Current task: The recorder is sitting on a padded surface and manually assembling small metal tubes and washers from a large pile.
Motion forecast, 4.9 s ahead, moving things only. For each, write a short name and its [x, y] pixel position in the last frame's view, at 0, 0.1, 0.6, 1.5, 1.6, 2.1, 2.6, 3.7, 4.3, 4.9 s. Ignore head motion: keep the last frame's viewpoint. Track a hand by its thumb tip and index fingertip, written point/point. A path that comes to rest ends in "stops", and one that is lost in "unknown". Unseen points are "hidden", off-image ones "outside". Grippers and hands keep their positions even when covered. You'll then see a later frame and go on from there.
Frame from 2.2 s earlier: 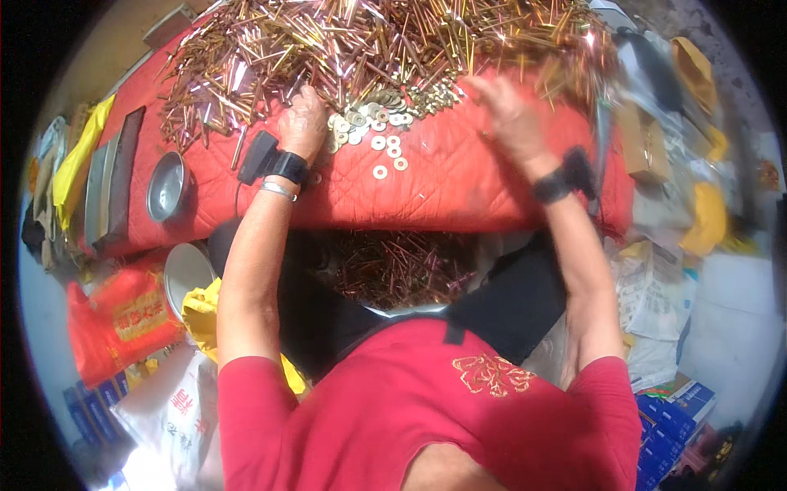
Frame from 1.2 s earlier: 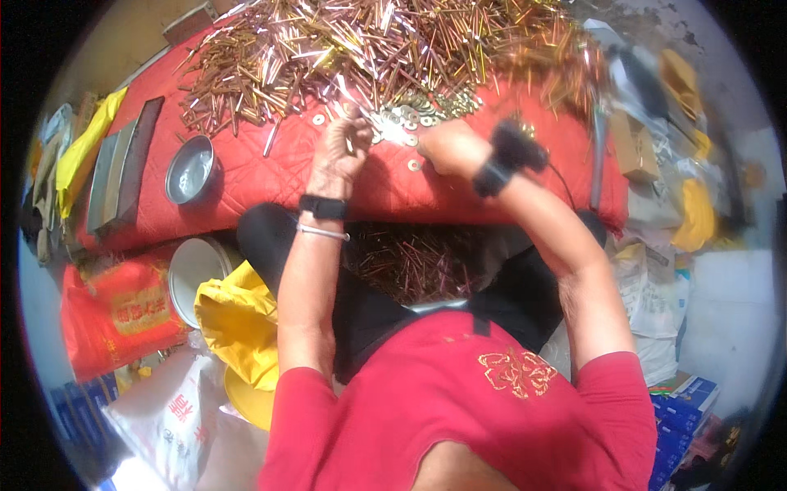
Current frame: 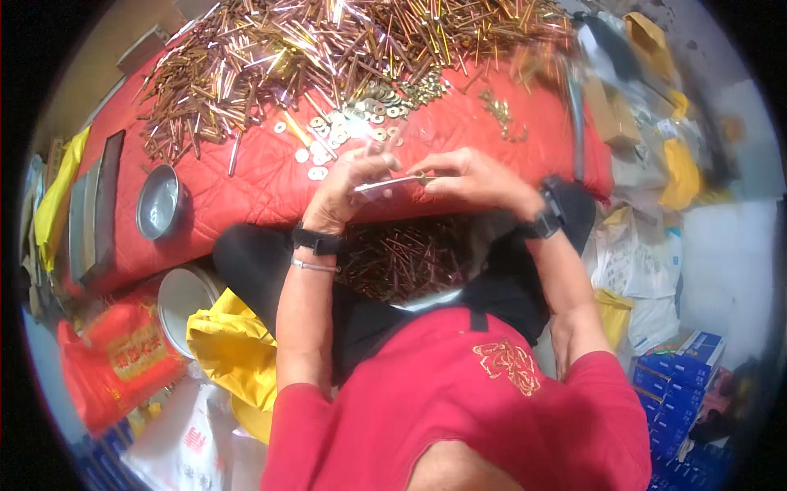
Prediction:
bunch of copper-colored metal tubes: [373, 157] [348, 176] [336, 171] [337, 150] [345, 152] [350, 151] [365, 156] [362, 153] [341, 141] [348, 147]
copper-colored sleeve tube: [384, 184] [371, 174] [346, 144] [350, 166] [355, 170] [372, 174] [386, 171] [404, 142] [390, 180] [401, 137]
long brass-colored bolt: [416, 177] [400, 177] [352, 149] [350, 163] [355, 166] [379, 159] [401, 160] [406, 158] hidden hidden
flat metal washer: [424, 178] [410, 177] [387, 179] [351, 184] [354, 188] [377, 179] [402, 169] [393, 172] [387, 166] [381, 161]
left hand: [382, 153]/[390, 161] [350, 137]/[364, 142] [321, 135]/[325, 129] [344, 136]/[355, 135] [351, 137]/[364, 136] [375, 151]/[386, 157] [393, 156]/[399, 165] [392, 158]/[394, 172] [353, 128]/[361, 131] [371, 139]/[377, 144]
right hand: [430, 189]/[415, 178] [414, 187]/[403, 176] [370, 153]/[369, 147] [475, 111]/[479, 106] [468, 107]/[476, 103] [404, 132]/[391, 126] [413, 142]/[413, 139] [415, 133]/[418, 140] [405, 143]/[412, 147] [425, 106]/[429, 114]

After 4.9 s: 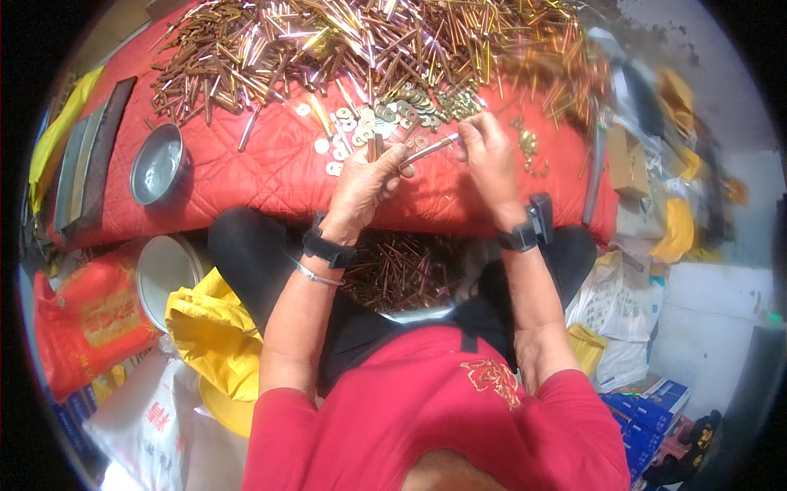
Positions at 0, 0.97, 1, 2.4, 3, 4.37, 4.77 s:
bunch of copper-colored metal tubes: [375, 149] [380, 148] [380, 148] [376, 151] [389, 161] hidden hidden
copper-colored sleeve tube: [430, 150] [433, 152] [432, 152] [428, 153] [414, 165] hidden hidden
left hand: [400, 146]/[404, 151] [403, 157]/[409, 163] [402, 157]/[408, 163] [399, 157]/[401, 158] [412, 167]/[418, 162] [401, 122]/[412, 134] [402, 122]/[413, 142]
right hand: [461, 124]/[463, 132] [466, 135]/[468, 144] [464, 139]/[469, 145] [457, 142]/[464, 141] [425, 169]/[442, 162] unknown

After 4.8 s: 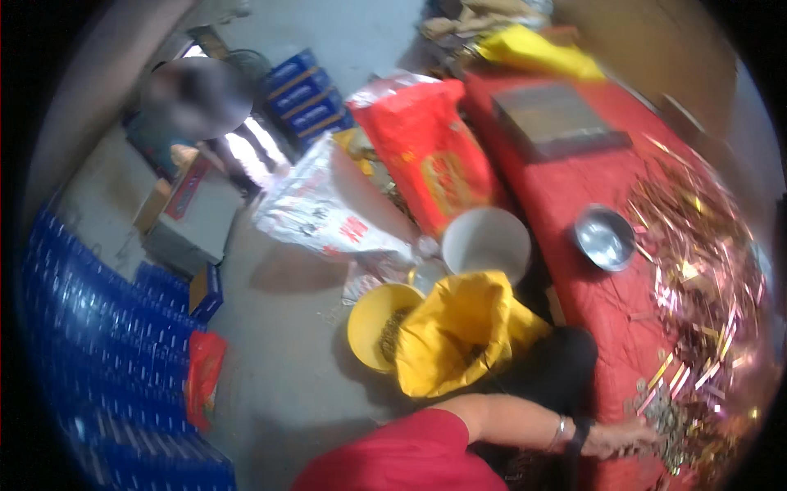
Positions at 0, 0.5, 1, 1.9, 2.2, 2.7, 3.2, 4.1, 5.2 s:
bunch of copper-colored metal tubes: hidden [633, 390] [640, 382] [641, 387] [641, 389] [636, 402] [641, 398] [645, 421] [644, 426]
copper-colored sleeve tube: hidden [645, 397] [650, 392] [653, 410] [654, 412] [654, 417] [629, 409] [639, 441] [640, 448]
long brass-colored bolt: hidden [657, 451] [642, 466] [649, 445] [652, 436] [666, 413] [634, 407] [652, 444] [647, 452]
flat metal washer: hidden [644, 447] [644, 447] [651, 443] [653, 441] [633, 428] [614, 416] [645, 449] hidden
left hand: [666, 430]/[651, 442] [653, 385]/[655, 390] [652, 401]/[656, 396] [654, 401]/[657, 398] [655, 399]/[655, 399] [647, 420]/[646, 418] [649, 394]/[650, 402] [650, 439]/[643, 447] [645, 447]/[637, 451]
right hand: [650, 490]/[661, 483] [651, 463]/[658, 455] [635, 479]/[637, 472] [640, 460]/[644, 452] [647, 453]/[654, 444] [671, 424]/[679, 418] [663, 490]/[667, 489] [661, 450]/[665, 444] [657, 451]/[648, 457]

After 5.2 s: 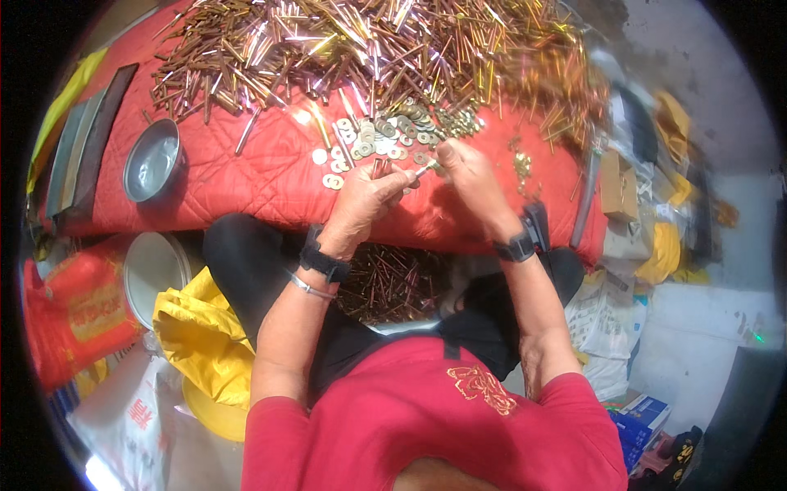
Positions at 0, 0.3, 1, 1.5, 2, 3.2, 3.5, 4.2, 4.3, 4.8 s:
bunch of copper-colored metal tubes: [381, 167] [380, 166] [379, 169] [382, 171] [388, 189] hidden hidden [336, 121] [326, 128] [320, 137]
copper-colored sleeve tube: hidden hidden hidden hidden hidden hidden hidden [379, 120] [372, 127] [362, 146]
long brass-colored bolt: hidden hidden hidden hidden hidden hidden [454, 123] [485, 144] [484, 152] [449, 131]
left hand: [412, 173]/[411, 184] [412, 171]/[412, 184] [412, 174]/[413, 185] [410, 177]/[412, 189] [413, 192]/[409, 199] [419, 121]/[424, 112] [436, 119]/[434, 116] [366, 123]/[365, 122] [359, 132]/[357, 127] [339, 120]/[352, 124]
right hand: [432, 156]/[434, 167] [432, 158]/[437, 162] [427, 166]/[432, 166] [426, 164]/[427, 132] [462, 133]/[456, 137] [437, 107]/[438, 106] [462, 119]/[464, 111] [495, 147]/[497, 144] [493, 156]/[495, 152] [457, 149]/[455, 141]

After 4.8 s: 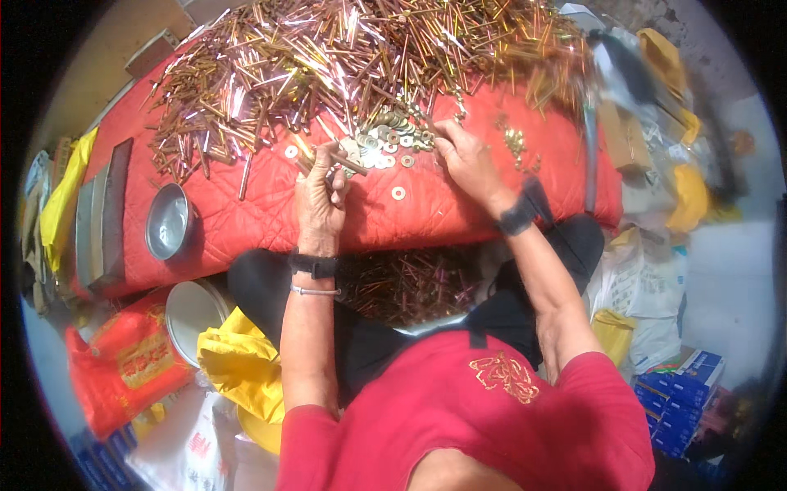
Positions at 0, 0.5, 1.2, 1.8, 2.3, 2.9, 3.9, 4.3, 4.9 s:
bunch of copper-colored metal tubes: [307, 166] hidden hidden [311, 181] [322, 180] [320, 179] [323, 184] [352, 181] [366, 187]
copper-colored sleeve tube: [348, 163] hidden hidden [345, 168] [354, 167] [353, 170] [326, 187] [368, 177] [393, 191]
long brass-colored bolt: [428, 126] hidden hidden [374, 176] [384, 179] [384, 178] [326, 180] [355, 179] [408, 179]
flat metal washer: [407, 161] hidden hidden [380, 181] [390, 184] hidden [330, 210] [354, 204] [399, 194]
left hand: [319, 146]/[334, 146] [334, 152]/[342, 141] [330, 164]/[340, 163] [333, 165]/[334, 162] [344, 164]/[348, 166] [336, 166]/[343, 163] [319, 166]/[338, 164] [372, 170]/[382, 172] [395, 187]/[399, 195]
right hand: [440, 143]/[436, 135] [415, 169]/[412, 162] [408, 163]/[411, 162] [395, 193]/[388, 177] [399, 189]/[391, 171] [390, 185]/[389, 176] [494, 126]/[495, 124] [438, 143]/[432, 138] [416, 166]/[411, 163]

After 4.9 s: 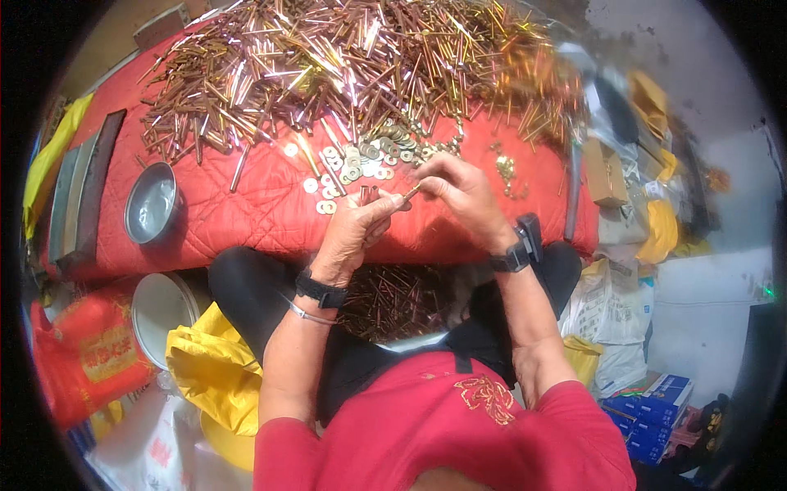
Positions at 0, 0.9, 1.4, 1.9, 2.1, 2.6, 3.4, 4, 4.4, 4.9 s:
bunch of copper-colored metal tubes: [369, 195] [370, 199] [371, 196] [374, 197] [374, 197] [381, 201] [372, 201] [365, 177] [349, 180] [318, 178]
copper-colored sleeve tube: [396, 203] [400, 206] [401, 205] [402, 206] [403, 205] [409, 211] hidden hidden hidden hidden
copper-colored sleeve tube: hidden hidden hidden hidden hidden hidden hidden [390, 171] [361, 162] [345, 177]
left hand: [399, 199]/[401, 207] [399, 203]/[401, 210] [399, 200]/[402, 210] [401, 203]/[404, 211] [402, 204]/[405, 213] [404, 207]/[407, 215] [395, 202]/[393, 208] [395, 184]/[391, 167] [376, 176]/[379, 177] [338, 167]/[343, 163]
right hand: [422, 180]/[417, 176] [422, 183]/[426, 187] [420, 181]/[426, 188] [424, 180]/[424, 188] [427, 182]/[428, 189] [424, 183]/[428, 187] [438, 127]/[448, 128] [428, 161]/[427, 156] [474, 119]/[470, 113] [483, 121]/[474, 112]

